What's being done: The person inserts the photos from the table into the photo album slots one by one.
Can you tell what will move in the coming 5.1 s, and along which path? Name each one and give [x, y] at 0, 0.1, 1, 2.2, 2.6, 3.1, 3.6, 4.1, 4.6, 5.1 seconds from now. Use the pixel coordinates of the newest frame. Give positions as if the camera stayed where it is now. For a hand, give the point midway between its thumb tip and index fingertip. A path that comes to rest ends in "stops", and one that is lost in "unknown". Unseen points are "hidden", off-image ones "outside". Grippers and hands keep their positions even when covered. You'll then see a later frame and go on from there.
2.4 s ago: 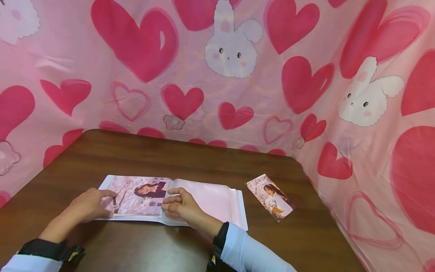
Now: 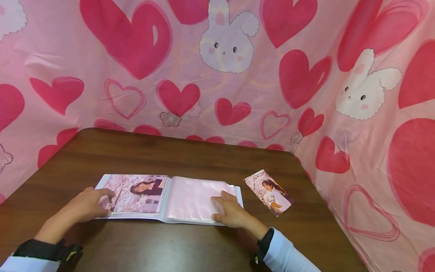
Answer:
photo of woman in lilac top holding a book: [269, 193] [269, 193] [269, 193] [269, 192] [268, 192] [269, 188] [260, 175] [230, 181] [208, 196] [195, 208]
left hand: [108, 206] [112, 205] [145, 217] [145, 219] [146, 219] [146, 218] [148, 208] [157, 198] [162, 190] [166, 194]
right hand: [210, 210] [210, 210] [215, 207] [281, 202] [284, 198] [286, 193] [274, 186] [244, 192] [225, 203] [214, 211]

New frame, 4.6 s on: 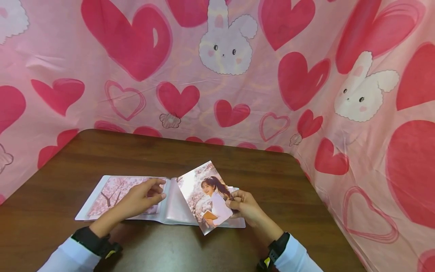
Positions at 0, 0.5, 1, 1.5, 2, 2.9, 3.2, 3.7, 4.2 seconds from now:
photo of woman in lilac top holding a book: [207, 196] [194, 209] [192, 207] [187, 207] [188, 207] [145, 175] [142, 175] [143, 180] [141, 185]
left hand: [161, 191] [165, 194] [161, 194] [158, 194] [157, 194] [109, 176] [108, 177] [110, 182] [107, 194]
right hand: [224, 204] [213, 212] [218, 205] [228, 208] [228, 212] stops

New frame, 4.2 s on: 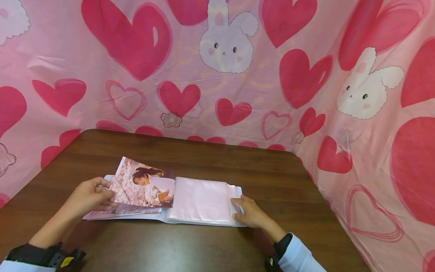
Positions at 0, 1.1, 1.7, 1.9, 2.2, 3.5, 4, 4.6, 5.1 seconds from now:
photo of woman in lilac top holding a book: [143, 184] [146, 191] [151, 191] [154, 191] [159, 193] [177, 196] [185, 198] [194, 200] [200, 199]
left hand: [109, 194] [110, 197] [116, 192] [119, 193] [125, 192] [147, 197] [155, 198] [162, 202] [168, 203]

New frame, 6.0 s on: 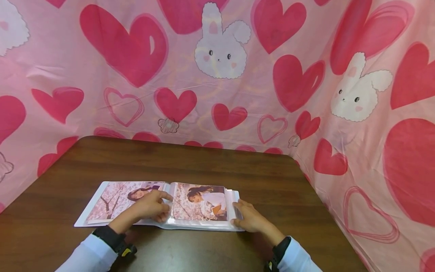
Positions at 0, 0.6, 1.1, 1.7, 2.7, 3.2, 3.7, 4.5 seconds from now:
photo of woman in dark top: [126, 200] [126, 200] [126, 200] [126, 200] [120, 195] [117, 193] [114, 190] hidden
left hand: [168, 208] [164, 186] [164, 188] [137, 186] [110, 174] [90, 183] [92, 178] [120, 177]

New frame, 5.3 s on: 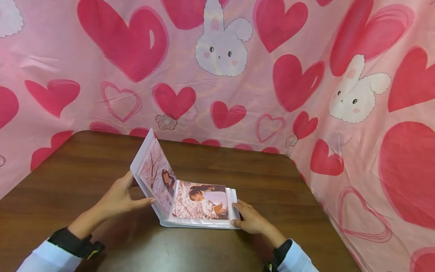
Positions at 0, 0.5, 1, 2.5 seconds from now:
white photo album with whale cover: [177, 198] [193, 199] [203, 195] [205, 204]
left hand: [148, 182] [167, 197] [172, 221] [176, 230]
right hand: [229, 216] [232, 216] [235, 217] [239, 218]

